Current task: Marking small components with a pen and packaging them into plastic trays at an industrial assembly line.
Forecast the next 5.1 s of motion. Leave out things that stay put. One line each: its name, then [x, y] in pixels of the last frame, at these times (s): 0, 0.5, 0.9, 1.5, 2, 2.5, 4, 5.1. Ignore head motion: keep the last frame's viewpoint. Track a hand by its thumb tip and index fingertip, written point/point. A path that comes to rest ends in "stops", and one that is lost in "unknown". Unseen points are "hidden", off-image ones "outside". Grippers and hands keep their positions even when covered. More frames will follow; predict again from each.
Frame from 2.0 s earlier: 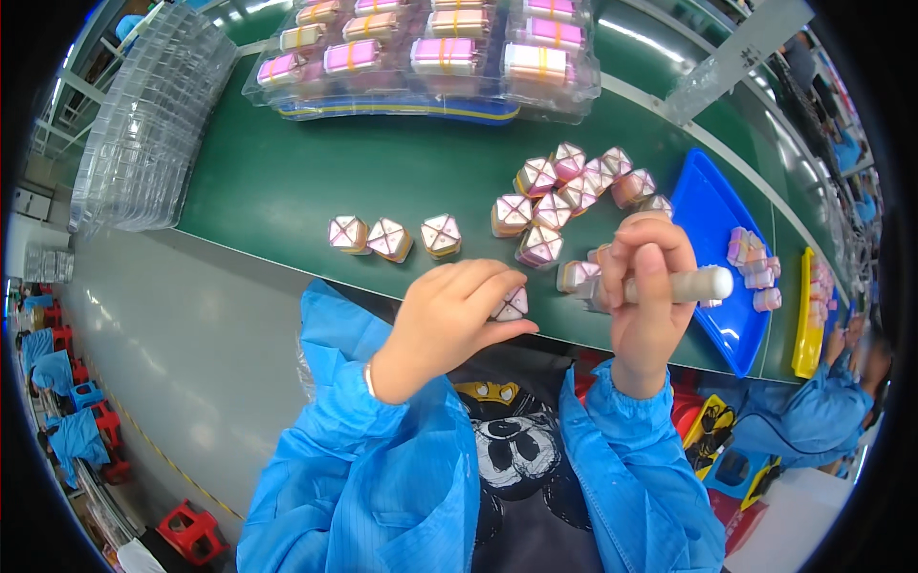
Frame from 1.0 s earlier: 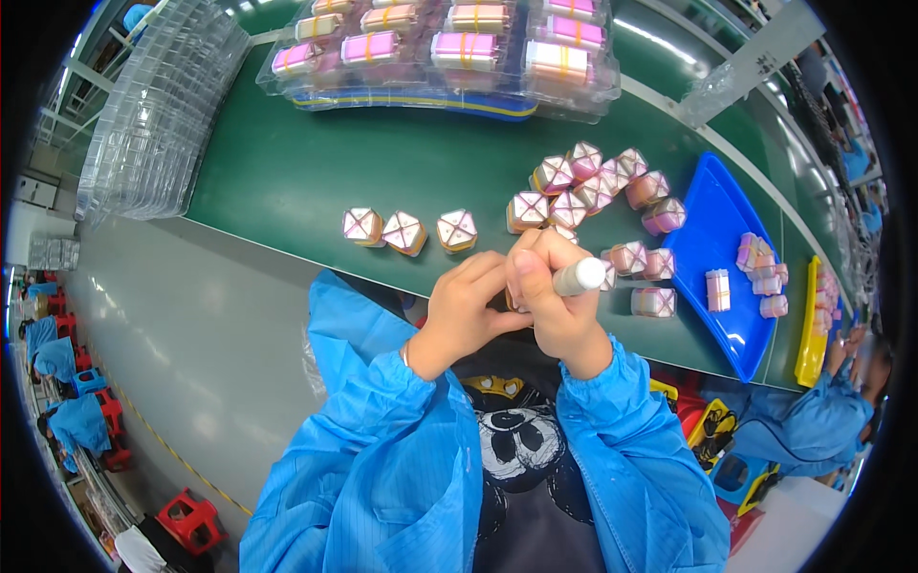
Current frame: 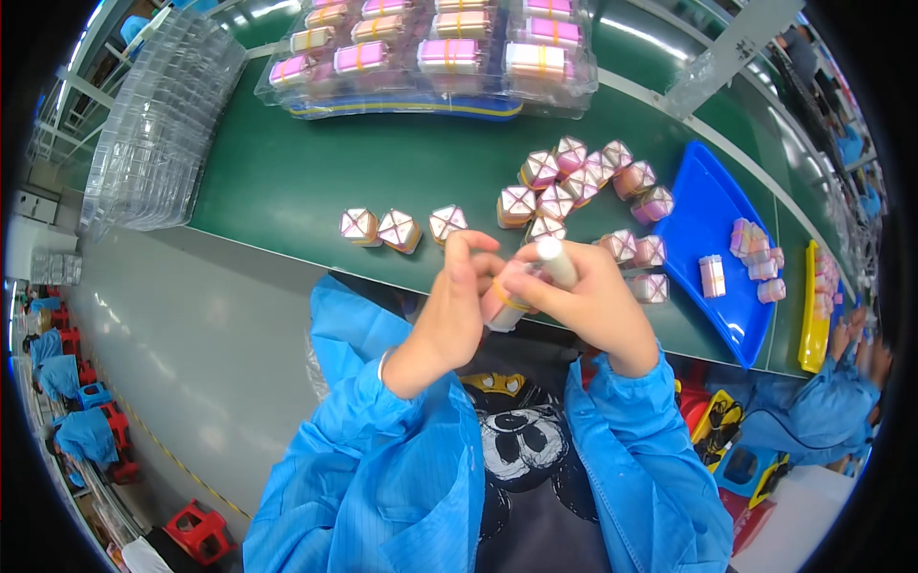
white marker pen: [554, 261] [588, 308] [553, 311] [526, 306] [519, 293] [485, 274] [654, 324] [627, 300]
banded pink-white component bundle: [506, 298] [540, 277] [517, 285] [506, 286] [501, 278] [504, 237] stops
banded pink-white component bundle: [359, 226] [375, 223] [387, 221] [380, 123] [416, 156] [385, 174] hidden hidden
banded pink-white component bundle: [399, 231] [399, 231] [396, 197] [434, 101] [389, 71] [354, 107] hidden outside
banded pink-white component bundle: [448, 225] [448, 225] [425, 180] [493, 95] [479, 176] [438, 184] hidden [387, 185]
left hand: [455, 265]/[490, 247] [455, 256]/[434, 194] [420, 164]/[421, 169] [502, 54]/[484, 95] [405, 85]/[414, 85] [388, 92]/[384, 105] outside [397, 170]/[384, 144]
right hand: [515, 280]/[519, 271] [563, 311]/[546, 277] [538, 319]/[529, 272] [522, 314]/[518, 265] [515, 303]/[516, 253] [505, 283]/[486, 226] [614, 305]/[610, 274] [572, 288]/[560, 272]

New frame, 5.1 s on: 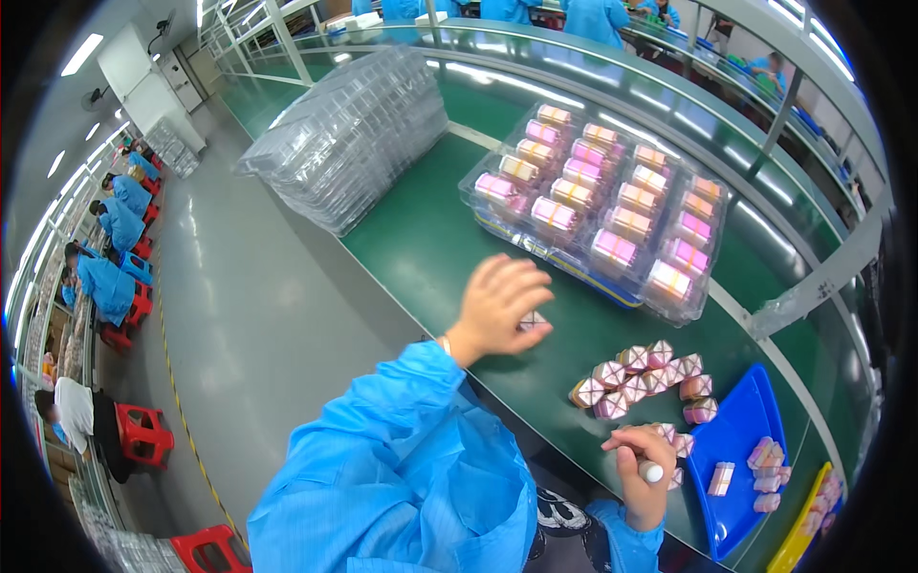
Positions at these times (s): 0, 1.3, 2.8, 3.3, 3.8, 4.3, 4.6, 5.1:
white marker pen: [648, 470] [585, 459] [596, 456] [598, 455] [584, 450] [583, 448] [585, 445] [604, 413]
empty clear plastic tray: [337, 122] [363, 115] [384, 99] [394, 100] [402, 97] [397, 93] [397, 88] [401, 105]
left hand: [540, 312]/[542, 291] [328, 179]/[313, 157] [333, 120]/[327, 126] [344, 100]/[340, 97] [348, 100]/[333, 102] [349, 70]/[332, 75] [347, 90]/[331, 94] [369, 119]/[354, 126]
right hand: [617, 449]/[614, 435] [551, 442]/[546, 426] [567, 438]/[561, 424] [568, 438]/[564, 425] [558, 436]/[553, 423] [557, 433]/[553, 422] [559, 432]/[555, 421] [558, 381]/[551, 357]

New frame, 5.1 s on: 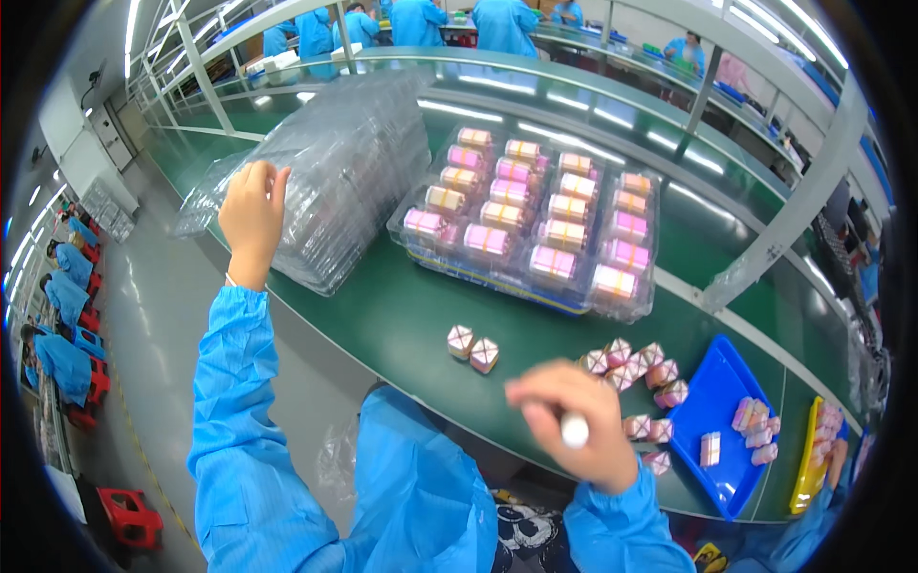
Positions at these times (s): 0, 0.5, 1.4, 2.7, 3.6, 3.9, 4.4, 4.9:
white marker pen: [572, 428] [301, 173] hidden [568, 233] [790, 216] [771, 221] [783, 234] [760, 221]
empty clear plastic tray: [316, 150] [316, 151] [251, 43] [541, 199] [700, 170] [689, 168] [701, 180] [681, 148]
left hand: [284, 172]/[270, 181] [303, 183]/[293, 189] [295, 212]/[275, 219] [269, 208]/[229, 202] [433, 218]/[408, 195] [419, 210]/[402, 190] [472, 236]/[466, 210] [486, 224]/[476, 206]
right hand: [518, 408]/[506, 387] [317, 183]/[303, 166] [332, 18]/[341, 22] [568, 246]/[568, 229] [760, 197]/[757, 186] [740, 204]/[740, 197] [751, 215]/[750, 210] [731, 202]/[733, 194]

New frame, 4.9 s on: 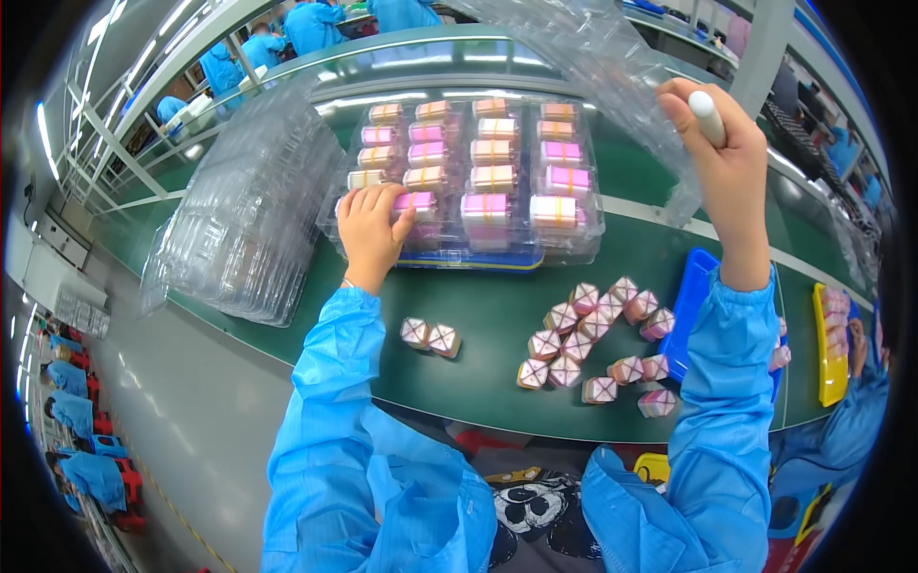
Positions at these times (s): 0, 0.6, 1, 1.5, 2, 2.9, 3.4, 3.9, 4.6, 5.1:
white marker pen: [706, 117] [644, 124] [512, 136] [478, 210] [668, 297] [528, 373] [369, 169] [336, 196] [623, 256] [615, 263]
empty clear plastic tray: [595, 64] [500, 38] [407, 82] [459, 161] [487, 163] stops
banded pink-white component bundle: [532, 374] [532, 374] [532, 374] [532, 374] [532, 374] [535, 355] hidden hidden [354, 201] [354, 201]
banded pink-white component bundle: [415, 332] [415, 332] [415, 332] [415, 332] [415, 332] [432, 341] hidden hidden hidden hidden
banded pink-white component bundle: [443, 341] [443, 341] [443, 341] [443, 341] [443, 341] [449, 343] [346, 139] [347, 139] [350, 140] [349, 149]
left hand: [414, 206]/[400, 190] [415, 218]/[403, 191] [326, 221]/[310, 215] [315, 222]/[325, 211] [440, 376]/[406, 299] [453, 339]/[441, 317] [342, 145]/[352, 129] [357, 157]/[380, 130] [351, 135]/[352, 114] [364, 115]/[362, 98]
right hand: [664, 104]/[666, 95] [613, 117]/[612, 101] [509, 150]/[507, 131] [493, 221]/[498, 211] [589, 312]/[583, 253] [527, 381]/[534, 361] [363, 192]/[385, 183] [337, 204]/[356, 177] [614, 259]/[622, 256] [599, 290]/[606, 261]

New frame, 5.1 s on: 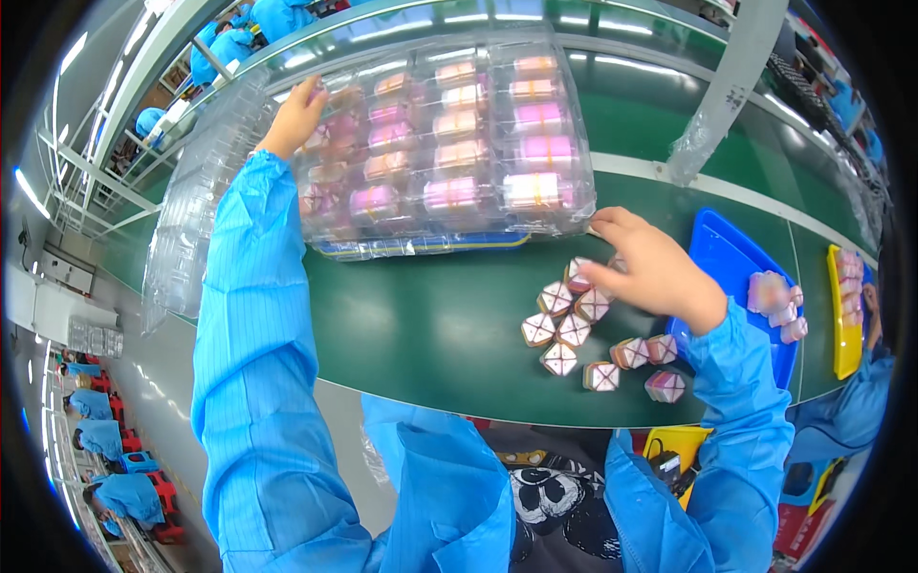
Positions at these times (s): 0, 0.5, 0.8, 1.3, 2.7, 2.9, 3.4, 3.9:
banded pink-white component bundle: [538, 329] [538, 329] [538, 329] [540, 319] [296, 71] [374, 78] [401, 84] [380, 93]
banded pink-white component bundle: [559, 360] [559, 360] [559, 360] [552, 353] [304, 162] stops
banded pink-white component bundle: [572, 329] [572, 329] [572, 329] [566, 330] [395, 171] [335, 171] [344, 180] [354, 192]
left hand: [324, 97]/[320, 80] [318, 99]/[317, 90] [317, 97]/[309, 81] [568, 364]/[521, 303] [318, 91]/[306, 57] [381, 100]/[376, 66] [407, 93]/[403, 71] [382, 135]/[373, 117]
right hand: [594, 264]/[601, 230] [551, 351]/[535, 293] [565, 361]/[533, 298] [575, 343]/[536, 302] [388, 208]/[380, 151] [329, 196]/[323, 146] [353, 209]/[344, 160] [632, 228]/[627, 208]

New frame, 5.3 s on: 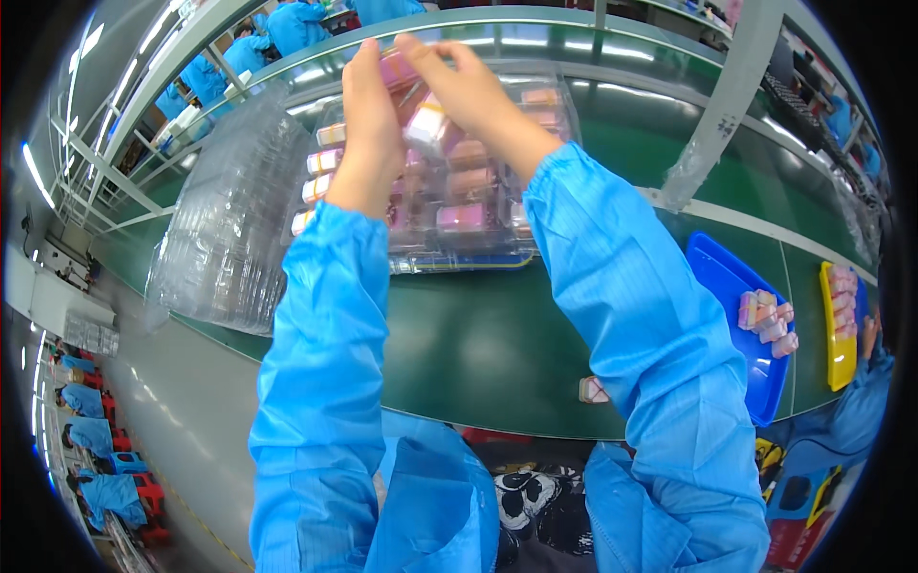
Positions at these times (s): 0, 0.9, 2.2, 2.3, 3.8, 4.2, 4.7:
banded pink-white component bundle: [394, 69] [347, 60] hidden hidden hidden [345, 186] [345, 186]
banded pink-white component bundle: [397, 83] [377, 101] [407, 94] [417, 95] stops
banded pink-white component bundle: [427, 125] [600, 145] [552, 156] [550, 154] [474, 203] stops
banded pink-white component bundle: [592, 390] [592, 390] [592, 390] [592, 390] [592, 390] [592, 390] [534, 258]
banded pink-white component bundle: [628, 368] [628, 368] [628, 368] [628, 368] [628, 368] [628, 368] [600, 269]
banded pink-white component bundle: [658, 361] [658, 361] [658, 361] [658, 361] [658, 361] [658, 361] [614, 295]
left hand: [371, 41]/[397, 47] [350, 69]/[341, 66] [407, 69]/[415, 56] [422, 73]/[429, 63] [437, 205]/[429, 167] [616, 411]/[617, 343] [570, 285]/[530, 212]
right hand: [403, 53]/[428, 69] [570, 80]/[557, 99] [537, 102]/[525, 122] [539, 100]/[527, 120] [603, 261]/[591, 216] [649, 390]/[644, 345] [615, 304]/[596, 258]

